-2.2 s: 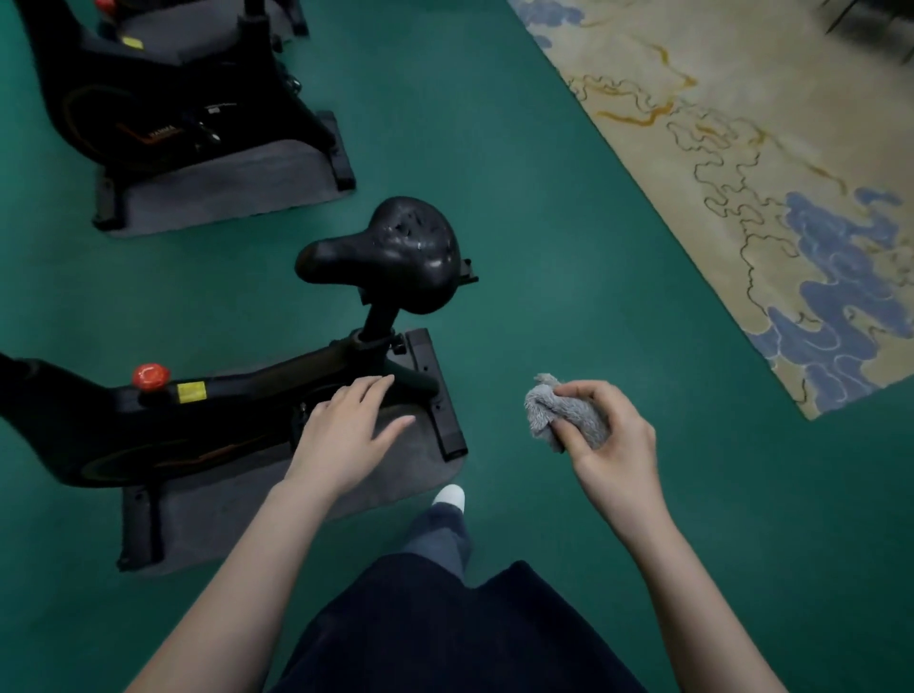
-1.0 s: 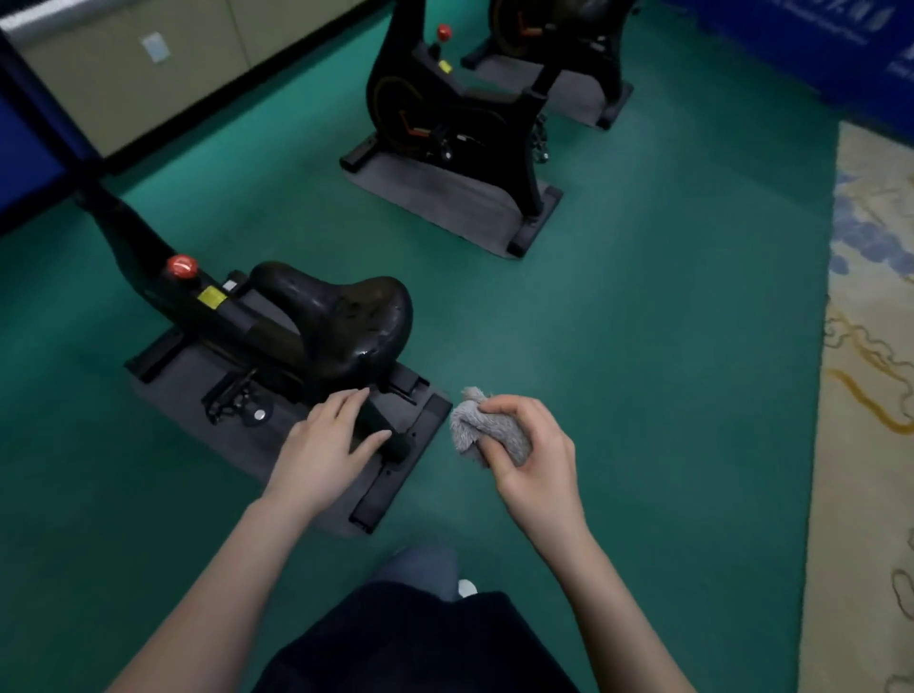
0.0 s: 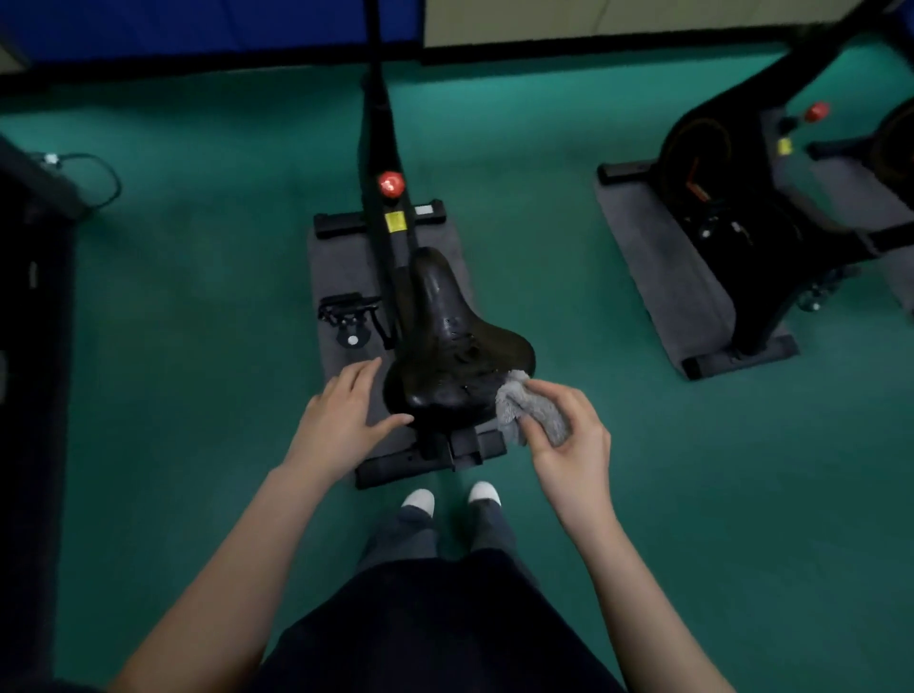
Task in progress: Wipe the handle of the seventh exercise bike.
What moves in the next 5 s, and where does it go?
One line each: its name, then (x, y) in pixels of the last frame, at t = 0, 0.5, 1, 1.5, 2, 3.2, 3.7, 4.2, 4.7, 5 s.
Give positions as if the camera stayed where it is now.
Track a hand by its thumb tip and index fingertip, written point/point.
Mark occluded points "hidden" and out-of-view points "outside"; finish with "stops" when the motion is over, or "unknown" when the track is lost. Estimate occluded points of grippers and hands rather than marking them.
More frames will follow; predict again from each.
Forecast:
gray cleaning cloth: (528, 409) (459, 252) (478, 309) (426, 259) (423, 315) (494, 323) (530, 328) (542, 347) (562, 369) (503, 383)
left hand: (412, 412)/(376, 352) (443, 390)/(388, 357) (437, 367)/(400, 349) (426, 369)/(403, 350) (421, 371)/(399, 353) (421, 380)/(399, 356) (425, 381)/(402, 357) (428, 387)/(402, 356) (449, 415)/(396, 354) (439, 430)/(395, 357)
right hand: (522, 419)/(520, 387) (468, 258)/(457, 240) (497, 315)/(475, 302) (419, 273)/(419, 255) (436, 319)/(417, 317) (498, 332)/(488, 323) (526, 335)/(527, 325) (536, 346)/(542, 339) (555, 379)/(562, 365) (501, 393)/(503, 370)

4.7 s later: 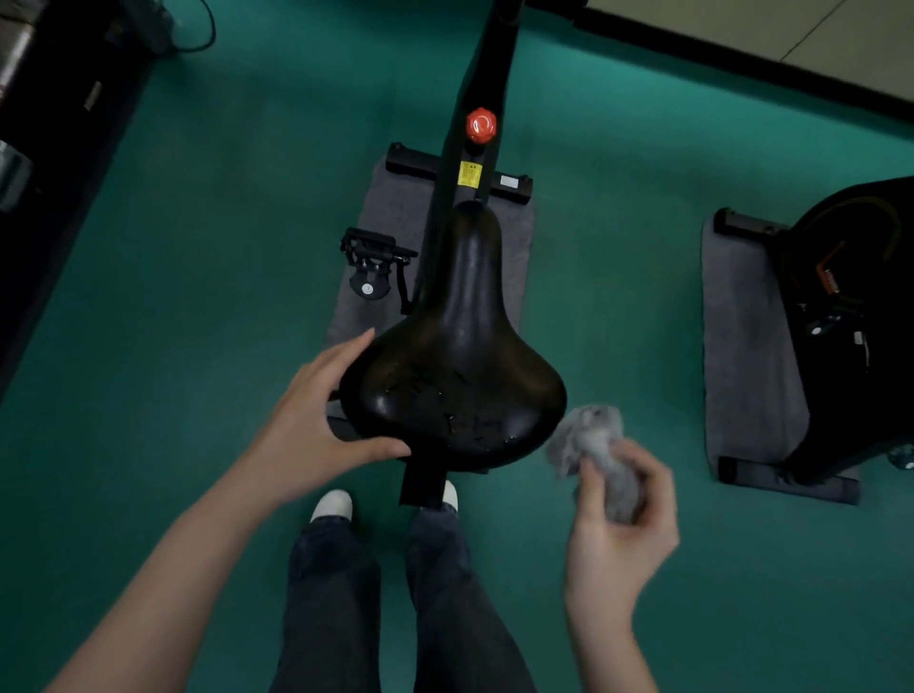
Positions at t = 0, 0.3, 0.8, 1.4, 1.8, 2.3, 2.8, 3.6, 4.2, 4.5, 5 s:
gray cleaning cloth: (596, 453) (503, 436) (411, 412) (398, 330) (363, 380) (408, 350) (362, 391) (334, 435) (430, 458) (448, 456) (582, 405)
left hand: (405, 450)/(377, 330) (381, 466)/(376, 333) (373, 455)/(376, 338) (388, 459)/(360, 335) (387, 458)/(357, 351) (394, 456)/(353, 342) (391, 452)/(350, 353) (458, 458)/(391, 409) (456, 473)/(378, 416) (446, 475)/(359, 419) (430, 469)/(341, 353)
right hand: (580, 460)/(599, 448) (494, 446)/(511, 418) (425, 435)/(409, 393) (417, 357)/(385, 308) (387, 388)/(337, 360) (428, 373)/(391, 337) (391, 394)/(343, 388) (342, 425)/(317, 457) (449, 441)/(419, 480) (478, 444)/(436, 470) (579, 404)/(599, 371)

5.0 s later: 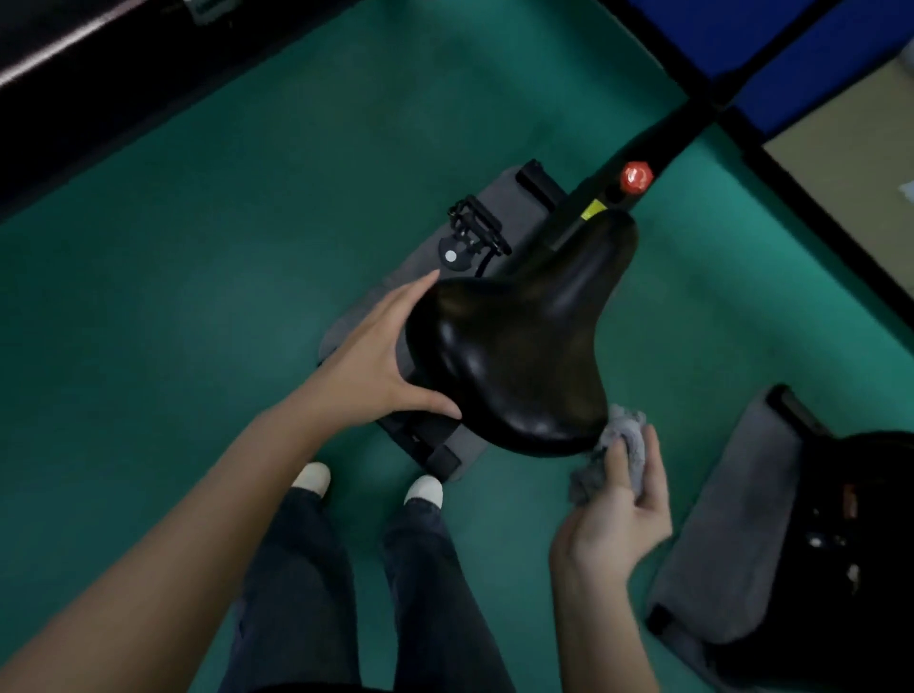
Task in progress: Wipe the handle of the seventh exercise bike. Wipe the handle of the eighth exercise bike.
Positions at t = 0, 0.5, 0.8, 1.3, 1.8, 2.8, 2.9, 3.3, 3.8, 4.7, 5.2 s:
gray cleaning cloth: (614, 450) (477, 471) (428, 450) (467, 446) (571, 596) outside outside outside outside outside outside
left hand: (466, 409)/(444, 268) (438, 381)/(445, 276) (430, 368)/(447, 277) (435, 367)/(448, 279) (430, 402)/(450, 295) outside outside outside outside outside outside
right hand: (614, 447)/(647, 429) (475, 456)/(491, 463) (436, 443)/(448, 457) (449, 442)/(474, 428) (541, 581)/(586, 565) outside outside outside outside outside outside

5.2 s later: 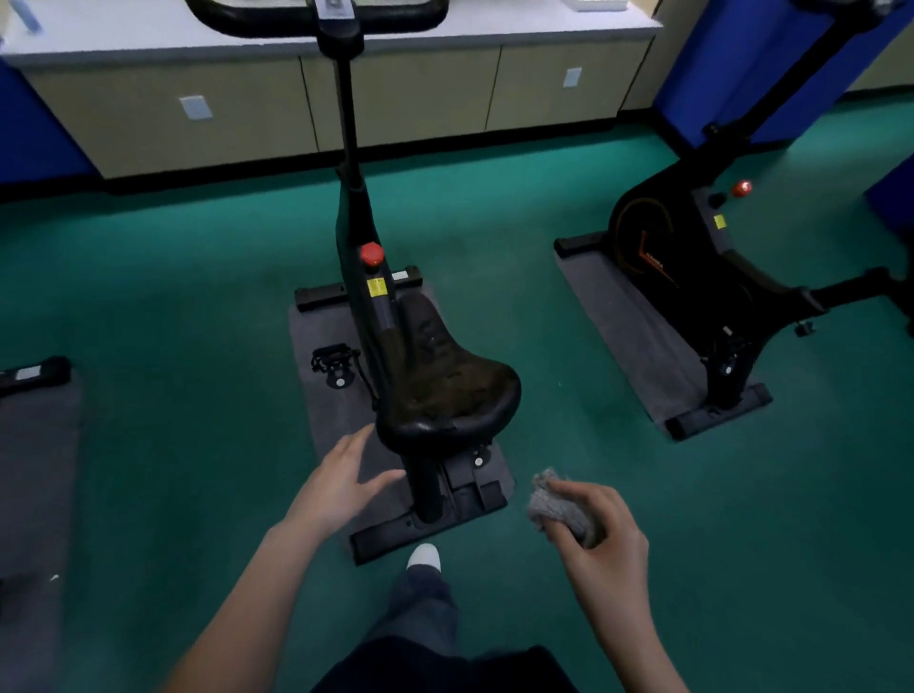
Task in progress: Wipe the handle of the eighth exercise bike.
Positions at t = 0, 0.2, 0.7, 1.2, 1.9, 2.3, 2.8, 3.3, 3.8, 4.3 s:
gray cleaning cloth: (561, 509) (554, 458) (431, 284) (444, 331) (391, 323) (414, 364) (453, 292) (442, 277) (482, 339) (504, 329)
left hand: (404, 470)/(374, 421) (418, 449)/(382, 394) (433, 438)/(389, 385) stops
right hand: (546, 523)/(545, 495) (539, 473)/(536, 445) (434, 295)/(423, 280) (454, 338)/(434, 330) (398, 319)/(386, 328) (424, 366)/(401, 362) (457, 300)/(445, 288) (440, 283)/(436, 273) (476, 352)/(478, 346) (505, 345)/(498, 333)

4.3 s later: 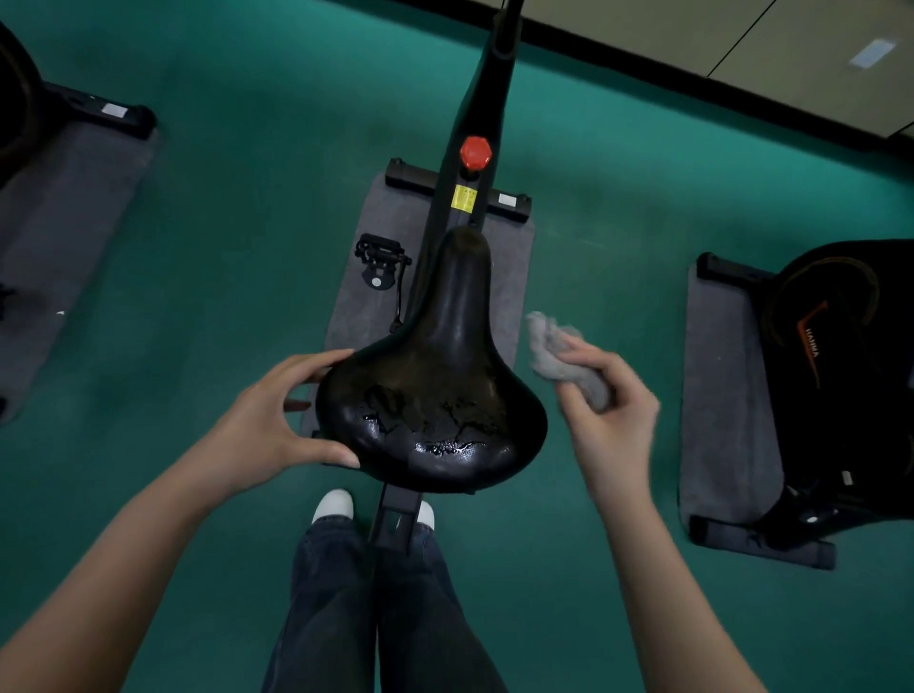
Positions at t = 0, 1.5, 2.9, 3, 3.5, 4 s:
gray cleaning cloth: (564, 363) (504, 408) (424, 365) (353, 379) (326, 351) (322, 441)
left hand: (357, 466)/(360, 355) (359, 464)/(355, 355) (336, 467)/(357, 354) (344, 461)/(357, 357) (325, 451)/(348, 366) (323, 443)/(342, 362)
right hand: (552, 385)/(550, 367) (489, 427)/(496, 415) (414, 383)/(419, 350) (354, 406)/(349, 372) (328, 361)/(316, 337) (333, 470)/(322, 452)

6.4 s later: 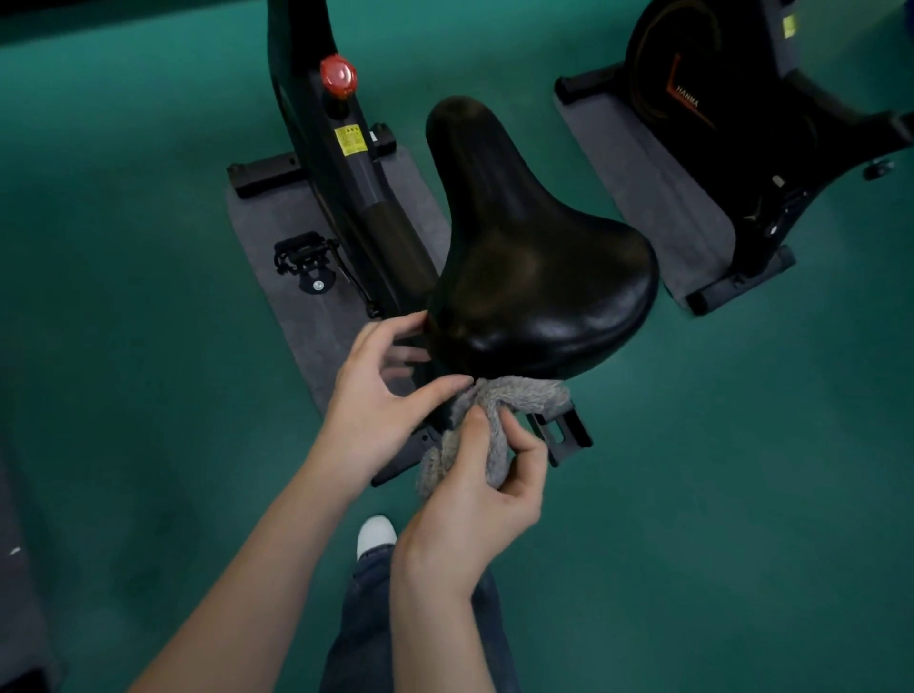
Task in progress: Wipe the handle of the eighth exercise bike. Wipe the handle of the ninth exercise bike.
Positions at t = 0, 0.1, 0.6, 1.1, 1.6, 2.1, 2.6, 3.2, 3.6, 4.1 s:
gray cleaning cloth: hidden (499, 426) (583, 326) (689, 392) outside outside outside outside outside outside
left hand: (469, 382)/(439, 314) (469, 381)/(439, 315) (470, 381)/(439, 312) (465, 379)/(445, 313) (753, 437)/(685, 337) outside outside outside outside outside

